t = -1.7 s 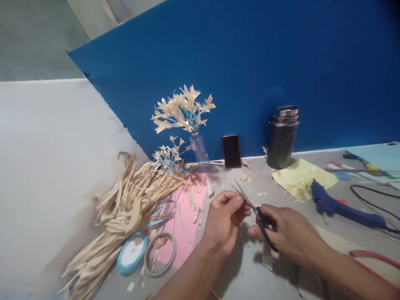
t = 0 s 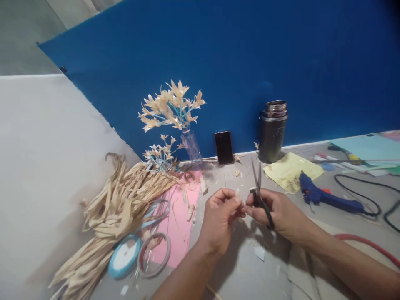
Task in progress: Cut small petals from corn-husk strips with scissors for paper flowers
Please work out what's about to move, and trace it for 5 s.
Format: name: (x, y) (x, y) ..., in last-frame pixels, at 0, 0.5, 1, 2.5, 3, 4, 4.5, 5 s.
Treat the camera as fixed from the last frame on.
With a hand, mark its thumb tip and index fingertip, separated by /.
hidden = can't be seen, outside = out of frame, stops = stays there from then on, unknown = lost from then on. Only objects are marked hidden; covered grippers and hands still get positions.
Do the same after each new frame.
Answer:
black-handled scissors: (258, 192) (270, 185) (269, 188) (272, 186) (264, 187) (277, 171) (264, 179) (258, 189)
small corn-husk petal: (243, 205) (258, 211) (258, 211) (257, 208) (243, 198) (236, 168) (237, 173) (237, 173)
left hand: (243, 198)/(236, 200) (262, 210)/(254, 215) (262, 210)/(253, 216) (250, 202)/(255, 211) (244, 198)/(237, 199) (234, 162)/(229, 160) (197, 175)/(199, 175) (200, 185)/(203, 186)
right hand: (246, 211)/(251, 208) (252, 204)/(254, 198) (254, 210)/(254, 203) (253, 204)/(257, 201) (249, 201)/(252, 200) (261, 179)/(264, 187) (255, 187)/(261, 196) (252, 200)/(261, 203)

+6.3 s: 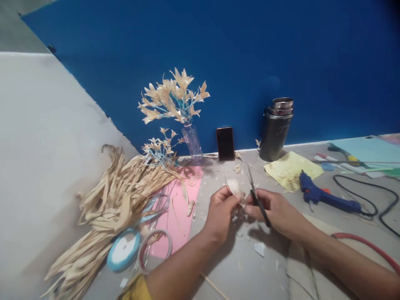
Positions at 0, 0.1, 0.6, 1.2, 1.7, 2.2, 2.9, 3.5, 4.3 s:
black-handled scissors: (254, 193) (253, 201) (252, 201) (253, 203) (255, 212) (255, 207) (253, 208) (257, 194) (268, 186)
wide pale corn-husk piece: (234, 187) (231, 183) (236, 182) (236, 183) (233, 196) (223, 182) (229, 186) (231, 190) (230, 192)
left hand: (244, 195)/(244, 198) (238, 191)/(238, 196) (233, 190)/(235, 195) (233, 191)/(233, 197) (234, 190)/(233, 197) (223, 180)/(220, 185) (231, 185)/(228, 191) (236, 189)/(233, 193) (235, 187)/(230, 197)
right hand: (245, 210)/(250, 208) (246, 214)/(253, 214) (250, 218)/(261, 216) (249, 216)/(272, 218) (254, 223)/(270, 226) (256, 220)/(272, 222) (248, 223)/(265, 230) (249, 211)/(257, 215) (257, 207)/(259, 202)

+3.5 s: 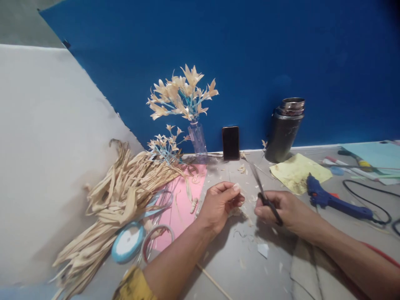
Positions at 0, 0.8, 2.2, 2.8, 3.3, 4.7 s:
black-handled scissors: (262, 194) (275, 186) (255, 207) (260, 210) (261, 215) (261, 201)
wide pale corn-husk piece: (237, 188) (235, 191) (241, 192) (240, 192) (238, 197) (240, 191)
left hand: (241, 188)/(238, 192) (240, 185)/(235, 196) (245, 192)/(238, 194) (240, 193)/(233, 191) (241, 197)/(232, 183) (240, 189)/(230, 184)
right hand: (254, 210)/(262, 215) (262, 206)/(265, 202) (245, 220)/(270, 238) (257, 224)/(271, 241) (260, 235)/(278, 245) (255, 217)/(273, 228)

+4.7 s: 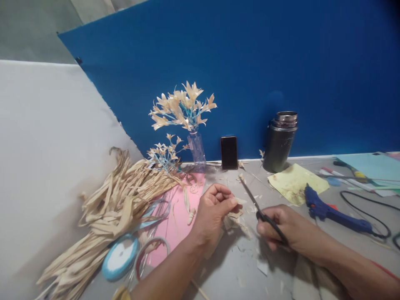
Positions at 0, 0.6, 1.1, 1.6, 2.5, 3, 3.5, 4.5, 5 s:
black-handled scissors: (259, 212) (279, 198) (276, 195) (254, 217) (252, 218) (252, 218) (252, 218) (271, 201) (270, 204)
wide pale corn-husk piece: (238, 202) (257, 213) (252, 209) (242, 200) (240, 199) (239, 199) (239, 199) (247, 204) (254, 220)
left hand: (238, 200)/(228, 194) (258, 214)/(251, 212) (254, 211)/(250, 214) (242, 201)/(238, 207) (242, 201)/(238, 208) (242, 202)/(238, 207) (242, 201)/(238, 207) (251, 211)/(244, 214) (258, 219)/(252, 224)
right hand: (253, 229)/(272, 242) (260, 212)/(263, 207) (258, 209)/(261, 211) (245, 232)/(264, 250) (244, 234)/(264, 250) (243, 235)/(263, 248) (243, 235)/(266, 249) (251, 216)/(257, 213) (254, 225)/(258, 218)

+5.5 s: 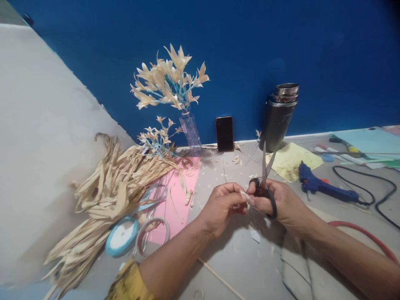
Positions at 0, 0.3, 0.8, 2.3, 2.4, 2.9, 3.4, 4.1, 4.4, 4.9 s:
black-handled scissors: (264, 182) (265, 185) (269, 180) (264, 177) (254, 184) (245, 198) stops
wide pale corn-husk piece: (246, 197) (253, 206) (248, 197) (243, 186) (236, 180) (232, 180) stops
left hand: (250, 198)/(244, 199) (257, 208)/(249, 207) (249, 192)/(243, 196) (249, 191)/(240, 193) (242, 186)/(235, 190) (237, 183)/(232, 186) stops
right hand: (246, 202)/(250, 194) (250, 209)/(255, 202) (251, 201)/(255, 195) (248, 187)/(252, 192) (243, 191)/(250, 206) (234, 208)/(252, 220) (236, 205)/(254, 222) stops

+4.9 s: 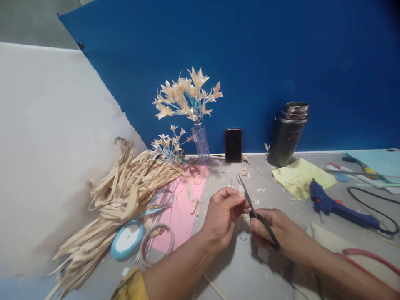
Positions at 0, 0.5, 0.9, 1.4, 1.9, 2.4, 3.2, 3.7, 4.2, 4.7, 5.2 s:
black-handled scissors: (253, 211) (254, 211) (275, 193) (281, 192) (280, 190) (289, 176) (286, 177) (279, 180) (271, 187) (278, 192) (282, 192)
wide pale corn-husk piece: (242, 192) (242, 193) (257, 213) (263, 217) (262, 212) (247, 188) (248, 165) stops
short corn-husk strip: hidden hidden hidden hidden hidden hidden (231, 208) (229, 210) (256, 200) (263, 207) (261, 202)
left hand: (246, 197)/(241, 200) (246, 197)/(240, 199) (260, 216)/(255, 213) (267, 219)/(257, 221) (265, 214)/(259, 216) (251, 187)/(244, 189) (226, 169)/(226, 174) (224, 200)/(226, 202) (247, 206)/(252, 209) (267, 208)/(257, 213) (254, 190)/(258, 204)
right hand: (244, 219)/(260, 240) (244, 220)/(263, 240) (258, 209)/(261, 202) (260, 216)/(264, 208) (261, 211)/(265, 207) (272, 184)/(275, 192) (269, 182)/(273, 188) (264, 189)/(270, 192) (260, 197)/(259, 201) (263, 209)/(266, 204) (264, 202)/(266, 199)

